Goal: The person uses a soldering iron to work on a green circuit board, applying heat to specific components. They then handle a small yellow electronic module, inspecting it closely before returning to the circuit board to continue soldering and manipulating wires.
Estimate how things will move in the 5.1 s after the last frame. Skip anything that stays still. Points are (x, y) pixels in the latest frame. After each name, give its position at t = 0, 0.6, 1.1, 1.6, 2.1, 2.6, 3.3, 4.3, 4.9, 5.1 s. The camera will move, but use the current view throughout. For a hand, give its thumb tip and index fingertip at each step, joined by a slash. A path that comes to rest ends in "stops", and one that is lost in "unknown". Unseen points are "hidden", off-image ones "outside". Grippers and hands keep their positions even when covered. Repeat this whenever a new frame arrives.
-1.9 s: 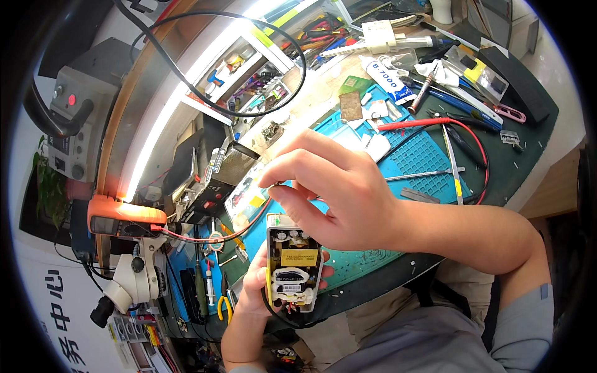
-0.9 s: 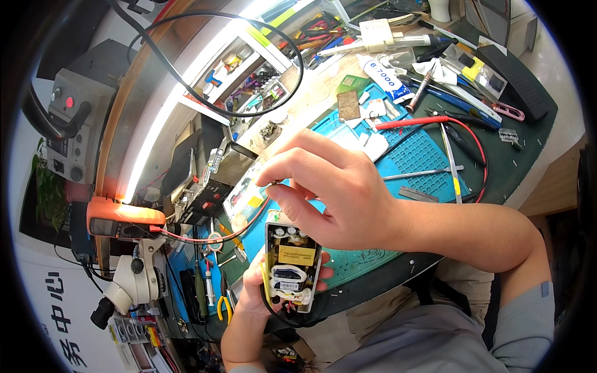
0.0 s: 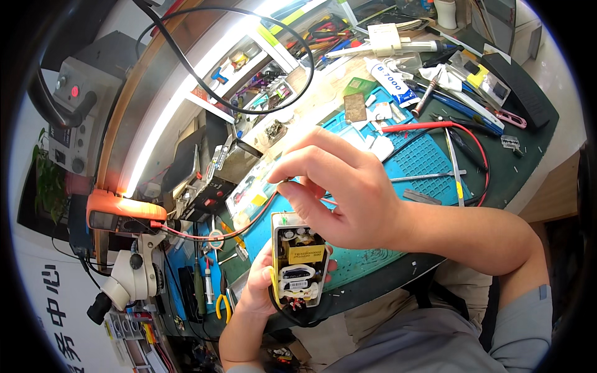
green power supply circuit board with yellow transformer: (300, 261) (300, 262) (300, 262) (300, 261) (296, 254) (297, 255) (297, 256) (262, 238) (263, 244) (264, 245)
small cylindrical fuse-like component: (283, 182) (282, 182) (282, 185) (280, 182) (289, 155) (289, 168) (287, 169) hidden hidden hidden
left hand: (269, 269)/(309, 228) (270, 278)/(307, 227) (273, 280)/(306, 227) (271, 277)/(308, 229) (270, 259)/(307, 226) (267, 260)/(311, 227) (266, 260)/(313, 231) (235, 241)/(266, 214) (224, 243)/(275, 216) (228, 246)/(273, 215)
right hand: (290, 186)/(288, 179) (289, 186)/(289, 181) (291, 187)/(283, 181) (290, 183)/(283, 178) (295, 164)/(292, 155) (296, 174)/(291, 164) (292, 177)/(290, 169) (320, 199)/(323, 197) (315, 222)/(324, 217) (296, 224)/(302, 217)

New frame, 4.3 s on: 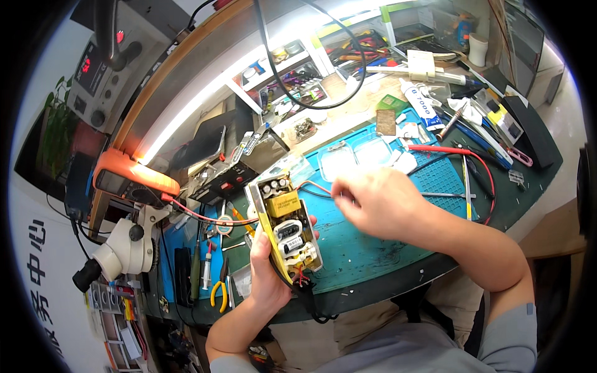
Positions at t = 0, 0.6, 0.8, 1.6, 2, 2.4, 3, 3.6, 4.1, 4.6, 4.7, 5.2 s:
green power supply circuit board with yellow transformer: (286, 227) (285, 234) (289, 235) (288, 242) (287, 241) (287, 238) (281, 234) (323, 250) (334, 256) stops
small cylindrical fuse-like component: hidden hidden hidden (312, 228) (311, 228) (310, 229) hidden hidden (313, 205) (310, 230) stops
left hand: (257, 226)/(288, 206) (243, 227)/(296, 210) (249, 230)/(295, 208) (252, 248)/(286, 204) (246, 243)/(294, 210) (242, 237)/(294, 208) (238, 233)/(282, 206) (338, 276)/(290, 207) (328, 247)/(303, 207) (307, 236)/(302, 230) stops
right hand: (345, 199)/(346, 198) (336, 221)/(344, 217) (322, 218)/(327, 213) (323, 233)/(325, 227) (320, 233)/(323, 228) (319, 233)/(322, 227) (339, 232)/(341, 226) (336, 174)/(330, 167) (323, 202)/(316, 198) (325, 231)/(318, 224) (322, 230)/(315, 223) (322, 229)/(310, 219)

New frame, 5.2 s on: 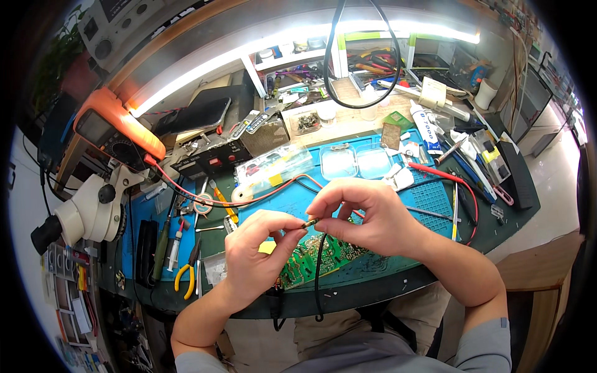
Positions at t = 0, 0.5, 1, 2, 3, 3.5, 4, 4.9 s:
left hand: (300, 231)/(298, 222) (300, 229)/(298, 223) (300, 229)/(298, 222) (213, 167)/(227, 155) (230, 178)/(261, 189) (306, 230)/(306, 219) (303, 229)/(303, 219) (299, 228)/(297, 224)
right hand: (322, 226)/(312, 213) (321, 226)/(313, 215) (323, 227)/(316, 216) (330, 254)/(319, 251) (357, 231)/(349, 232) (324, 222)/(318, 213) (324, 222)/(316, 211) (320, 227)/(318, 218)

